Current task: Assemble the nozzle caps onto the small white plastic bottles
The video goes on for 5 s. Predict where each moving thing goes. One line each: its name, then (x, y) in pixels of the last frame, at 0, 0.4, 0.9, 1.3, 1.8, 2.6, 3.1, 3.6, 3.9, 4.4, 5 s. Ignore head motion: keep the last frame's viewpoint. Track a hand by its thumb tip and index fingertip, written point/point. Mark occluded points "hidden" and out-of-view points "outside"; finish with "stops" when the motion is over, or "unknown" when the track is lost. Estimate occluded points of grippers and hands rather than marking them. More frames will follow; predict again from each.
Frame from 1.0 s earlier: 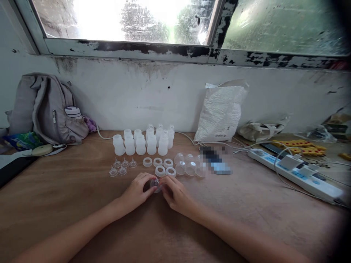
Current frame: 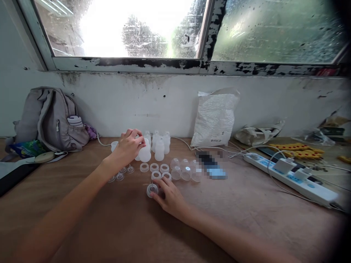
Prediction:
white collar with clear nozzle fitted: (152, 190) (163, 177) (156, 179) (156, 177) (156, 174) (161, 179) (158, 176) (162, 181) (160, 183) (161, 190) (165, 189)
small white plastic bottle: (145, 151) (146, 182) (153, 189) (148, 202) (150, 199) (155, 205) (154, 204) (157, 211) (157, 212) (154, 227) (158, 200)
left hand: (146, 144)/(144, 146) (149, 176)/(152, 177) (162, 203)/(164, 182) (155, 213)/(156, 206) (159, 208)/(157, 201) (164, 211)/(163, 201) (159, 206)/(162, 200) (166, 217)/(167, 204) (165, 218)/(167, 207) (159, 235)/(168, 224) (165, 208)/(166, 199)
right hand: (154, 194)/(153, 183) (163, 179)/(164, 175) (158, 183)/(154, 176) (159, 181)/(153, 175) (158, 183)/(152, 174) (156, 182)/(153, 177) (154, 180)/(155, 176) (155, 189)/(150, 183) (154, 189)/(148, 190) (152, 195)/(150, 196) (154, 188)/(156, 187)

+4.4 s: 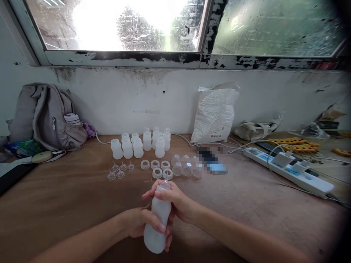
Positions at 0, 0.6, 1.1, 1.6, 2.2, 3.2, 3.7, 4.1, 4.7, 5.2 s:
white collar with clear nozzle fitted: (164, 187) (168, 186) (167, 179) (146, 164) (155, 170) (169, 195) (164, 208) (167, 210) (165, 207) (159, 186)
small white plastic bottle: (158, 224) (161, 196) (159, 185) (148, 180) (151, 185) (151, 199) (146, 216) (148, 218) (145, 215) (142, 188)
clear dome cap: hidden hidden hidden (176, 167) (168, 153) (176, 195) (171, 207) (174, 211) (172, 210) (165, 186)
left hand: (164, 231)/(172, 220) (168, 204)/(168, 195) (164, 190)/(161, 180) (160, 178)/(153, 173) (162, 188)/(159, 174) (152, 196)/(150, 191) (141, 202)/(140, 211) (142, 205)/(145, 213) (142, 207)/(145, 211) (139, 176)/(138, 182)
right hand: (155, 193)/(153, 194) (156, 186)/(159, 184) (157, 177)/(160, 176) (171, 164)/(172, 160) (173, 157)/(170, 147) (178, 190)/(172, 191) (165, 189)/(154, 194) (165, 195)/(155, 203) (162, 197)/(148, 200) (160, 173)/(154, 178)

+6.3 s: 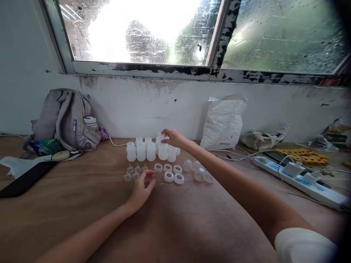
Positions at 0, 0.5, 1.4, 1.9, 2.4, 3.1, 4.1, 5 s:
clear silicone nozzle: (137, 175) (137, 175) (137, 175) (137, 175) (137, 175) (171, 195) (169, 197) (165, 193)
white screw collar ring: (179, 178) (179, 178) (179, 178) (179, 178) (179, 178) (182, 182) (170, 196) (168, 194)
left hand: (154, 179)/(155, 174) (155, 183)/(159, 182) (152, 152)/(153, 151) (149, 140)/(149, 138) (144, 178)/(140, 175) (180, 201)/(178, 192) (173, 209)/(173, 179) (174, 203)/(174, 188)
right hand: (162, 141)/(162, 134) (162, 144)/(162, 138) (183, 182)/(177, 181) (183, 183)/(178, 182) (182, 182)/(182, 180) (185, 185)/(185, 180) (175, 196)/(174, 196) (176, 195)/(176, 196)

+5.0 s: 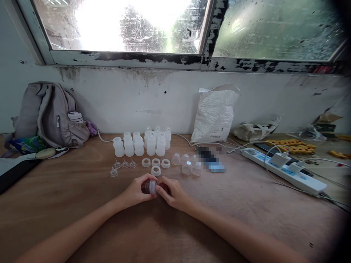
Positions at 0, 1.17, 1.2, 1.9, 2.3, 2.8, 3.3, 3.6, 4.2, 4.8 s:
clear silicone nozzle: (150, 187) (154, 186) (154, 186) (157, 186) (159, 188) (156, 188) (157, 181) (158, 177) (155, 184) (157, 185)
white screw collar ring: (153, 188) (155, 186) (155, 186) (154, 188) (157, 189) (156, 186) (157, 184) (158, 180) (155, 185) (157, 186)
left hand: (156, 197)/(157, 182) (157, 196)/(159, 179) (157, 196)/(159, 179) (156, 195)/(153, 185) (157, 192)/(153, 185) (154, 188)/(153, 184) (156, 189)/(155, 183) (156, 186)/(155, 180) (157, 186)/(158, 183) (135, 132)/(137, 132)
right hand: (157, 189)/(158, 190) (159, 183)/(159, 189) (159, 183)/(159, 189) (161, 181)/(163, 189) (163, 176)/(161, 182) (160, 188)/(158, 185) (161, 188)/(161, 184) (161, 186)/(161, 178) (157, 191)/(157, 179) (159, 191)/(159, 179)

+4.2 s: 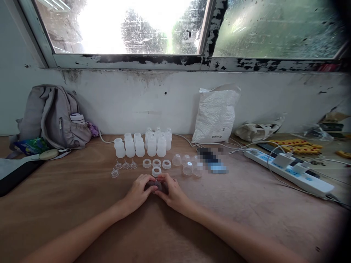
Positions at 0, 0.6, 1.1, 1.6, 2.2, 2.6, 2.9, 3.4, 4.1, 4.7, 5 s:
clear silicone nozzle: (155, 185) (157, 186) (158, 185) (158, 184) (172, 169) (168, 166) (167, 165) (166, 166) (168, 165) (174, 160) (171, 159)
white screw collar ring: (155, 186) (157, 187) (158, 187) (158, 186) (172, 171) (167, 169) (166, 167) (165, 169) (166, 168) (171, 165) (169, 164)
small white plastic bottle: (137, 138) (137, 137) (137, 136) (144, 142) (159, 177) (158, 188) (155, 191) (155, 193) (155, 196) (160, 182) (160, 188)
left hand: (157, 187)/(158, 183) (136, 133)/(138, 133) (135, 131)/(136, 133) (142, 132)/(142, 132) (168, 188)/(164, 172) (166, 196)/(165, 188) (159, 195)/(166, 189) (155, 198)/(166, 194) (153, 194)/(169, 196) (167, 189)/(167, 178) (168, 193)/(169, 186)
right hand: (157, 191)/(158, 180) (160, 192)/(159, 179) (160, 192)/(159, 180) (159, 190)/(159, 181) (174, 170)/(175, 165) (170, 172)/(168, 163) (169, 173)/(165, 164) (169, 175)/(162, 164) (172, 174)/(161, 165) (170, 170)/(167, 164) (172, 167)/(165, 164)

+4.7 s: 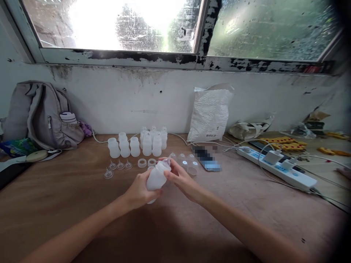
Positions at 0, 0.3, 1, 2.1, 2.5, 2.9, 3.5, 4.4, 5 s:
clear silicone nozzle: (168, 160) (165, 159) (167, 171) (141, 153) (148, 156) (155, 158) (166, 171) (178, 197) (188, 205)
white screw collar ring: (166, 164) (163, 164) (166, 177) (140, 157) (147, 161) (153, 164) (162, 174) (171, 197) (179, 205)
small white plastic bottle: (155, 182) (155, 188) (161, 196) (141, 171) (145, 177) (147, 179) (149, 185) (156, 199) (161, 207)
clear dome cap: (172, 157) (172, 157) (172, 157) (172, 157) (171, 158) (157, 151) (166, 171) (179, 197) (188, 204)
left hand: (162, 190)/(162, 178) (163, 193)/(164, 186) (168, 206)/(168, 198) (150, 171)/(147, 167) (152, 173)/(150, 169) (154, 178)/(152, 178) (156, 191)/(157, 184) (162, 210)/(165, 187) (165, 219)/(172, 193)
right hand: (165, 170)/(161, 164) (166, 167)/(160, 164) (159, 183)/(158, 174) (161, 158)/(160, 149) (171, 158)/(171, 153) (161, 154)/(157, 146) (170, 179)/(165, 170) (178, 204)/(172, 190) (187, 217)/(180, 193)

